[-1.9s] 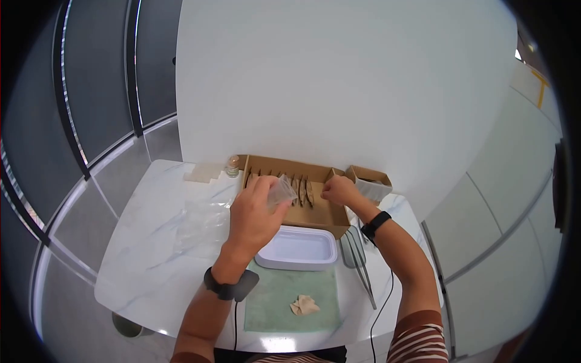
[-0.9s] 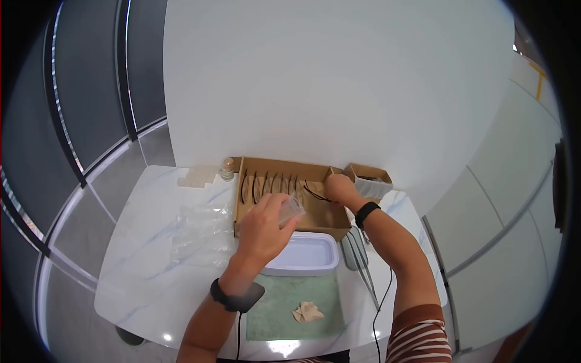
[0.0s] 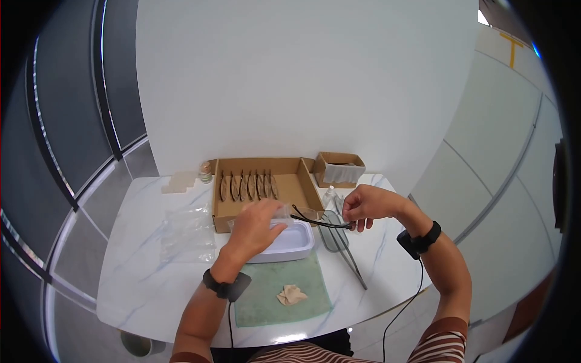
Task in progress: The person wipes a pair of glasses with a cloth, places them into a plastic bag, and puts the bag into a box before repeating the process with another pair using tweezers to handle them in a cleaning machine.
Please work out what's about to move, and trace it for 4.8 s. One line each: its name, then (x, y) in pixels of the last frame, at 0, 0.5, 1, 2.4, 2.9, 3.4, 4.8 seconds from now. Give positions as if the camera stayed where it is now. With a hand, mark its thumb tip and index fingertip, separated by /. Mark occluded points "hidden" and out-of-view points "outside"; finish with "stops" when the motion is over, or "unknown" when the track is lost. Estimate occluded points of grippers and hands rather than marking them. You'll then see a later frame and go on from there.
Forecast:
dark-framed glasses: (320, 221) (310, 227) (288, 219) (296, 235) (300, 237) (296, 237) (290, 228)
clear plastic bag: (279, 214) (288, 222) (291, 215) (291, 233) (295, 236) (295, 235) (282, 222)
left hand: (283, 225)/(279, 207) (288, 231)/(287, 213) (301, 223)/(294, 207) (293, 217)/(290, 212) (296, 222)/(295, 218) (293, 218)/(291, 216) (257, 193)/(261, 197)
right hand: (347, 218)/(350, 222) (337, 220)/(342, 224) (311, 190)/(315, 200) (303, 217)/(301, 213) (304, 222)/(303, 218) (304, 218)/(305, 216) (299, 253)/(304, 226)

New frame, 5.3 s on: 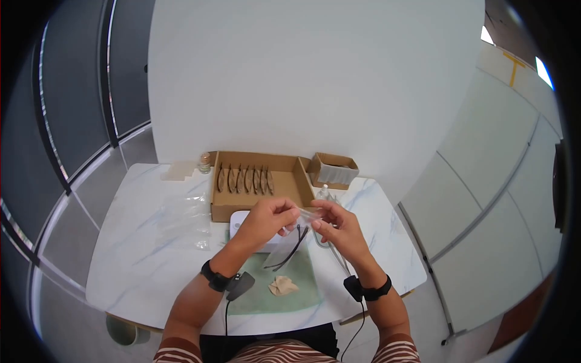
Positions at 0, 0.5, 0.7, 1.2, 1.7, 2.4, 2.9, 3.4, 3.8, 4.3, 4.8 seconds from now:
dark-framed glasses: (290, 250) (301, 236) (315, 234) (344, 238) (344, 269) (364, 280) (368, 211) (347, 213) stops
clear plastic bag: (288, 243) (304, 232) (318, 229) (349, 234) (353, 262) (373, 274) (373, 209) (350, 213) stops
left hand: (295, 209)/(295, 214) (290, 200)/(292, 205) (304, 198)/(305, 203) (336, 206)/(337, 211) (356, 251)/(353, 252) (385, 260)/(384, 258) (347, 231)/(348, 231) (338, 228)/(340, 227) (343, 232)/(345, 232) (340, 232)/(342, 230) (295, 218)/(297, 217)
right hand: (312, 223)/(312, 205) (304, 265)/(313, 240) (319, 258)/(328, 243) (348, 258)/(352, 251) (364, 267)/(364, 251) (377, 270)/(376, 268) (380, 221)/(382, 225) (360, 227)/(361, 229) (357, 228)/(359, 227) (358, 228)/(357, 224) (355, 209)/(353, 207)

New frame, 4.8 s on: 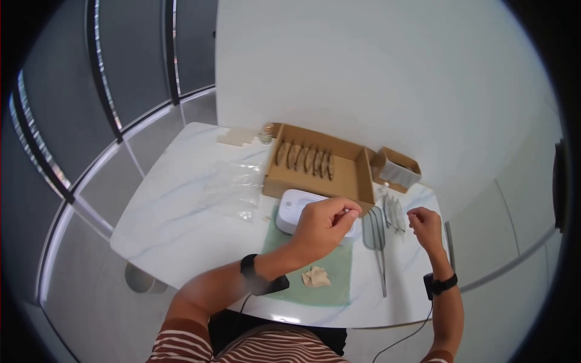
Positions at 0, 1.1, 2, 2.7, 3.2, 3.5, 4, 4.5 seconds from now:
clear plastic bag: hidden (238, 193) (331, 191) (349, 190) (354, 194) (346, 191) (268, 131) (293, 143)
left hand: (353, 212)/(355, 211) (239, 189)/(238, 178) (322, 199)/(323, 187) (347, 207)/(347, 172) (349, 210)/(348, 178) (345, 203)/(346, 177) (277, 134)/(269, 121) (298, 149)/(288, 133)
right hand: (411, 217)/(409, 215) (260, 215)/(258, 209) (339, 202)/(348, 187) (346, 203)/(347, 205) (353, 205)/(352, 205) (357, 202)/(353, 197) (343, 166)/(346, 167) (330, 170)/(339, 175)

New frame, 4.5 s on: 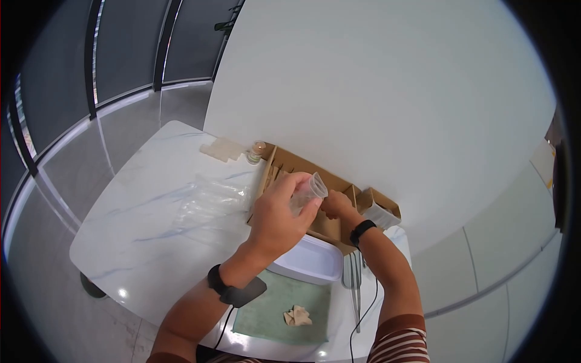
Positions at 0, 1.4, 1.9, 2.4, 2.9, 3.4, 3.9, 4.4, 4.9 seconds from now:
dark-framed glasses: hidden (352, 233) (341, 240) (334, 246) (324, 247) (330, 254) (331, 272) (335, 273) (334, 277)
clear plastic bag: (310, 191) (328, 225) (328, 228) (337, 242) (345, 245) (343, 253) (338, 271) (341, 273) (341, 279)
left hand: (314, 199)/(306, 177) (324, 234)/(333, 213) (326, 239)/(335, 219) (335, 254)/(344, 233) (348, 255)/(351, 234) (352, 260)/(352, 242) (351, 253)/(348, 247) (348, 256)/(347, 253) (351, 255)/(346, 254)
right hand: (318, 205)/(326, 212) (385, 242)/(380, 245) (375, 244)/(371, 246) (367, 245)/(363, 244) (367, 254)/(369, 239) (356, 256)/(353, 250) (357, 254)/(357, 247) (360, 259)/(356, 256) (357, 259)/(353, 256)

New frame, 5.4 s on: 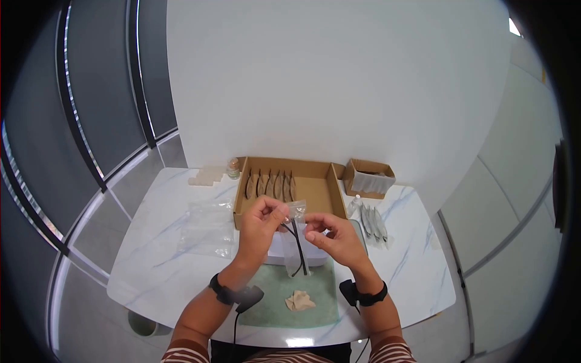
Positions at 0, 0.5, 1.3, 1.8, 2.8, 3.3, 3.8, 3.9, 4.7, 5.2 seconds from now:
dark-framed glasses: (297, 247) (294, 258) (346, 266) (349, 302) (390, 221) stops
clear plastic bag: (294, 240) (293, 253) (344, 261) (349, 301) (392, 223) stops
left hand: (283, 205)/(282, 210) (299, 221)/(299, 220) (329, 277)/(332, 264) (341, 295)/(343, 292) (405, 247)/(403, 248) (399, 251)/(401, 252) (392, 265)/(396, 268) (387, 265)/(390, 267) (293, 235)/(271, 250) (199, 229)/(192, 224)
right hand: (307, 234)/(306, 220) (311, 241)/(314, 223) (364, 256)/(366, 244) (359, 298)/(361, 294) (402, 228)/(402, 228) (394, 232)/(396, 232) (392, 229)/(397, 234) (394, 227)/(399, 232) (361, 211)/(363, 213) (230, 275)/(229, 266)

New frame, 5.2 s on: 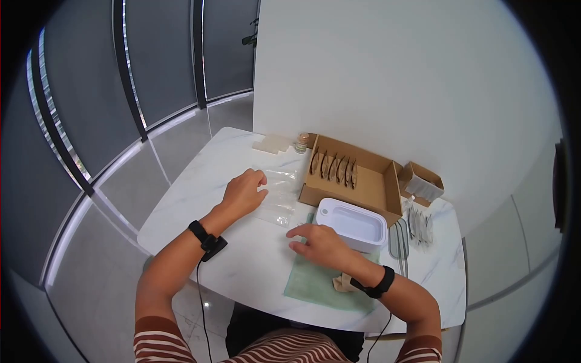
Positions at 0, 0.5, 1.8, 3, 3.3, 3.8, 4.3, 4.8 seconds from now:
clear plastic bag: hidden (268, 210) (381, 203) (382, 203) (381, 202) stops
left hand: (267, 191)/(261, 185) (260, 211)/(264, 192) (381, 217)/(382, 190) (382, 215)/(389, 193) (384, 216)/(387, 190) (386, 214)/(384, 183) (380, 213)/(381, 185) (381, 212)/(384, 184)
right hand: (295, 242)/(293, 233) (285, 217)/(289, 207) (399, 208)/(400, 201) (388, 209)/(387, 207) stops

